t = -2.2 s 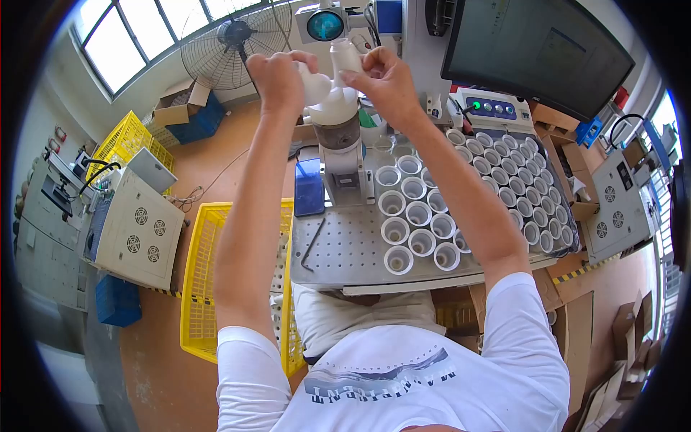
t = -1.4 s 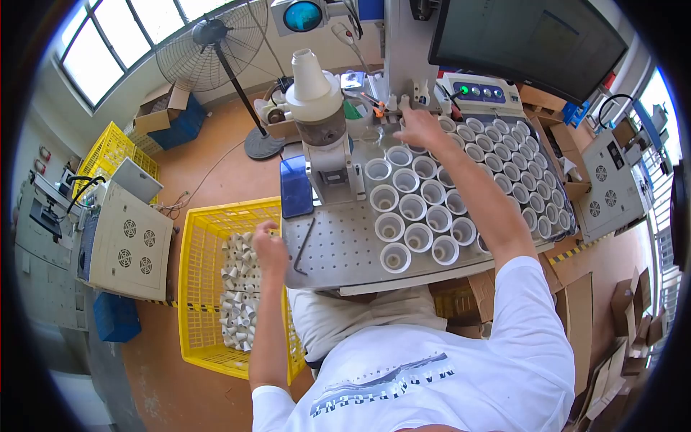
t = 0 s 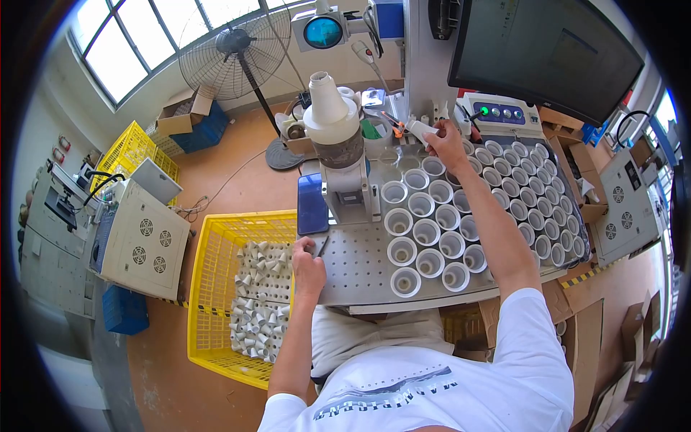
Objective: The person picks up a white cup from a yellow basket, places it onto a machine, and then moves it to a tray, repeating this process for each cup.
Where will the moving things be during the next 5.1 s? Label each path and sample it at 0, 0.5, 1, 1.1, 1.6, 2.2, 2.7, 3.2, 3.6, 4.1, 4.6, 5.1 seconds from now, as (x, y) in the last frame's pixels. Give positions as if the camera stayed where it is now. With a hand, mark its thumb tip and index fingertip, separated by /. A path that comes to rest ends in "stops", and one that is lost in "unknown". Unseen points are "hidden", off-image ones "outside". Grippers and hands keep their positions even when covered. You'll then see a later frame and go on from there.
white plastic cup: (326, 97) (326, 97) (332, 99) (314, 96) (228, 268) hidden hidden hidden hidden hidden hidden hidden
white plastic cup: (423, 132) (423, 130) (375, 67) (346, 72) (326, 96) (326, 96) (326, 96) (326, 96) (326, 96) (326, 96) (334, 98) (238, 214)
white plastic cup: (394, 193) (394, 193) (394, 193) (394, 193) (394, 193) (393, 169) (394, 151) (394, 152) (393, 154) (397, 145) (395, 67) (325, 93)
black hex key: (323, 247) (310, 279) (310, 279) (310, 279) (310, 279) (310, 279) (310, 279) (318, 252) (351, 258) stops
left hand: (313, 260)/(311, 245) (278, 216)/(288, 206) (312, 76)/(333, 72) (295, 79)/(310, 86) (213, 256)/(222, 254) (311, 250)/(313, 241) (314, 253)/(315, 243) (310, 256)/(312, 246) (339, 275)/(335, 273) (326, 247)/(328, 233) (313, 82)/(334, 83) (220, 209)/(235, 208)
right hand: (426, 134)/(433, 128) (423, 138)/(435, 137) (375, 74)/(392, 78) (342, 83)/(364, 83) (364, 120)/(375, 115) (390, 162)/(393, 149) (402, 144)/(402, 139) (402, 144)/(401, 141) (401, 145)/(401, 142) (404, 150)/(410, 140) (395, 75)/(410, 79) (322, 114)/(343, 110)

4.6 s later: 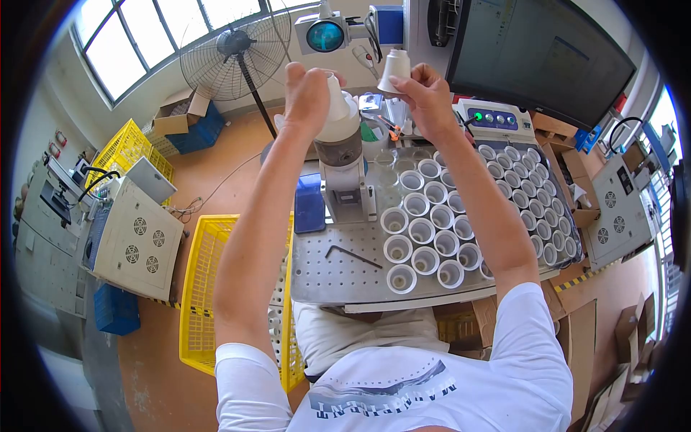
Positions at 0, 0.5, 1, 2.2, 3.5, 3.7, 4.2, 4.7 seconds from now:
white plastic cup: (336, 99) (238, 210) hidden hidden hidden hidden hidden hidden
white plastic cup: (395, 71) (328, 94) (329, 98) (329, 98) (329, 98) (334, 98) (244, 201) hidden
white plastic cup: (393, 220) (393, 220) (393, 220) (401, 144) (405, 128) (399, 85) (327, 92) (328, 97)
left hand: (318, 83)/(337, 84) (221, 203)/(236, 203) (264, 251)/(264, 242) (315, 257)/(309, 243) (282, 114)/(295, 103) (315, 76)/(331, 75) (231, 193)/(248, 193) (269, 243)/(270, 236)
right hand: (396, 79)/(409, 83) (325, 113)/(346, 110) (383, 234)/(393, 212) (402, 152)/(414, 146) (401, 131)/(418, 139) (393, 89)/(415, 103) (322, 112)/(343, 115) (403, 191)/(413, 177)

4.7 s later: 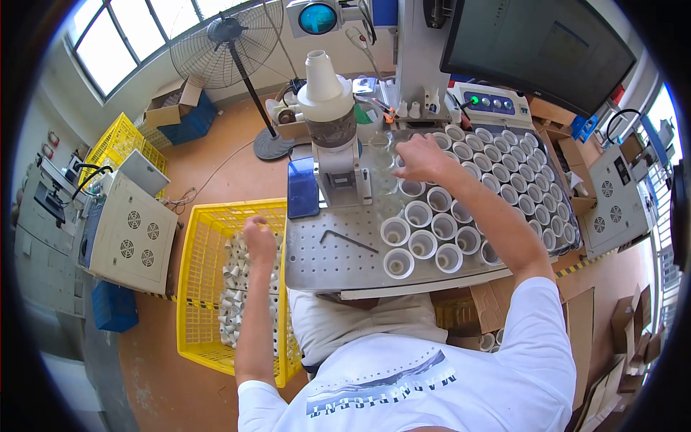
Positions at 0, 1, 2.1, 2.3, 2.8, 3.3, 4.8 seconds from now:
white plastic cup: (322, 76) (322, 76) (322, 76) (322, 76) (274, 96) (241, 243) hidden
white plastic cup: (404, 162) (387, 132) (384, 134) (386, 126) (327, 70) (321, 76) (321, 76)
white plastic cup: (395, 231) (395, 231) (395, 231) (395, 231) (395, 231) (395, 231) (379, 137)
left hand: (262, 229)/(263, 222) (308, 237)/(307, 226) (304, 235)/(306, 224) (271, 167)/(279, 155) (260, 78)/(272, 88) (229, 230)/(235, 225) (310, 242)/(313, 232)
right hand: (399, 174)/(409, 159) (387, 140)/(402, 136) (385, 143)/(400, 137) (384, 133)/(399, 131) (323, 76)/(348, 79) (367, 180)/(373, 157) (380, 147)/(395, 140)

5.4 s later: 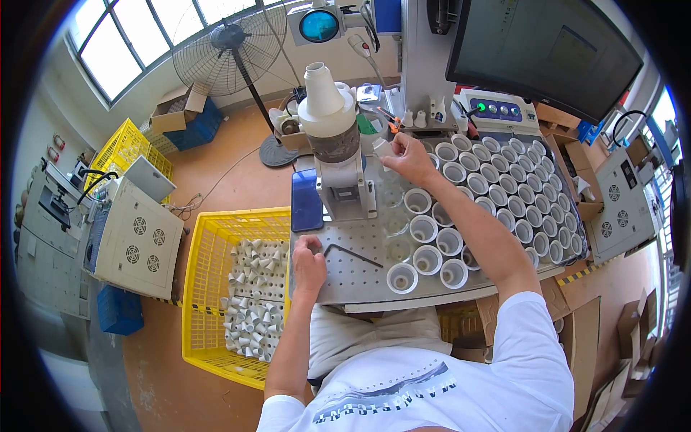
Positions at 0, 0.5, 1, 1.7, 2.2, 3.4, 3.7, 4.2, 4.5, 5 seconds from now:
white plastic cup: (383, 149) (383, 149) (367, 56) (322, 89) (322, 89) (322, 89) (322, 89) (322, 89) (322, 89) (241, 170)
white plastic cup: (402, 278) (402, 278) (402, 278) (402, 278) (392, 211) (386, 148) (386, 148) (385, 147) (391, 98) (327, 81)
black hex key: (352, 253) (352, 253) (352, 253) (352, 253) (356, 256) (355, 228) stops
left hand: (314, 256)/(317, 246) (303, 246)/(311, 236) (300, 69)/(324, 73) (218, 258)/(220, 253) (332, 263)/(337, 253) (338, 264)/(338, 244) (337, 265)/(337, 243) (287, 221)/(296, 195) (267, 85)/(290, 71) (219, 160)/(239, 165)

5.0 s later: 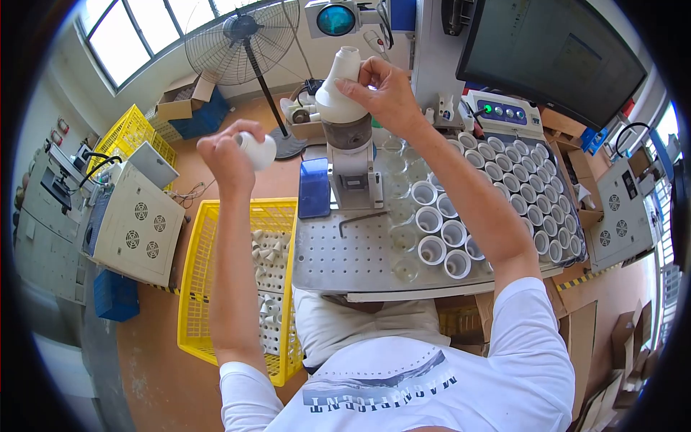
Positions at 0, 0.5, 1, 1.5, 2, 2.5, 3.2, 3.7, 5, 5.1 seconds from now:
white plastic cup: (257, 150) (247, 251) hidden hidden hidden hidden hidden hidden hidden hidden
white plastic cup: (343, 71) (340, 78) (340, 78) (340, 78) (340, 78) (340, 78) (327, 79) (213, 230) hidden hidden
white plastic cup: (423, 193) (423, 193) (414, 170) (398, 144) (405, 147) (405, 146) (365, 53) (338, 78) stops
white plastic cup: (436, 157) (436, 157) (436, 157) (436, 157) (436, 157) (436, 157) (436, 157) (436, 157) (417, 135) (421, 133)
left hand: (237, 138)/(256, 144) (237, 240)/(245, 237) (326, 241)/(332, 237) (327, 242)/(331, 238) (327, 243)/(331, 238) (322, 239)/(330, 234) (302, 54)/(319, 57) (206, 221)/(214, 219) (348, 243)/(354, 238) (348, 244)/(353, 238)
right hand: (338, 89)/(359, 87) (414, 200)/(423, 182) (411, 170)/(418, 154) (406, 150)/(409, 134) (406, 158)/(416, 144) (405, 156)/(418, 147) (365, 55)/(383, 58) (391, 103)/(399, 93) (418, 137)/(428, 130) (420, 139)/(432, 131)

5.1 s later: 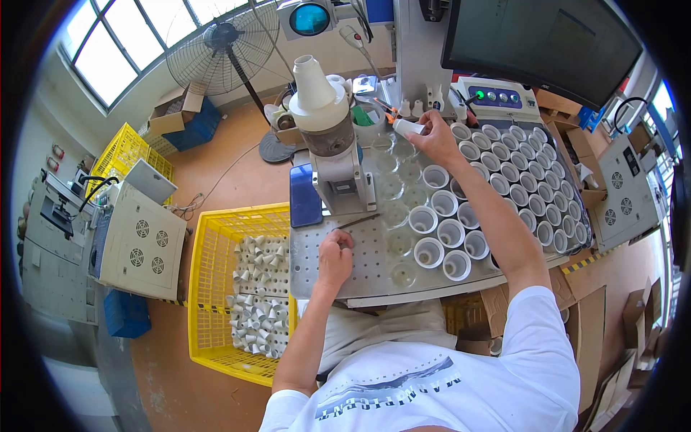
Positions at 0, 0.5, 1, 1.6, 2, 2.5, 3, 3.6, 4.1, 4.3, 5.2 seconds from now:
white plastic cup: (312, 82) (312, 82) (312, 82) (314, 81) (228, 207) hidden hidden hidden hidden hidden hidden
white plastic cup: (409, 129) (410, 131) (410, 131) (347, 52) (311, 79) stops
white plastic cup: (435, 177) (435, 177) (435, 177) (435, 177) (435, 177) (432, 176) (392, 147) (395, 146) (394, 147) (394, 147) (378, 65)
left hand: (343, 251)/(347, 245) (341, 252)/(348, 244) (337, 250)/(347, 243) (284, 63)/(303, 61) (216, 202)/(231, 200) (291, 234)/(298, 228) (331, 244)/(335, 240) (329, 246)/(334, 240) (329, 245)/(335, 240) (330, 245)/(334, 241) (268, 71)/(288, 64)
right hand: (408, 135)/(421, 125) (410, 140)/(423, 130) (409, 140)/(424, 132) (343, 57)/(364, 63) (318, 101)/(335, 93) (431, 189)/(432, 164) (399, 156)/(403, 137) (398, 157)/(406, 142) (397, 157)/(407, 143) (397, 157)/(406, 143) (378, 68)/(395, 70)

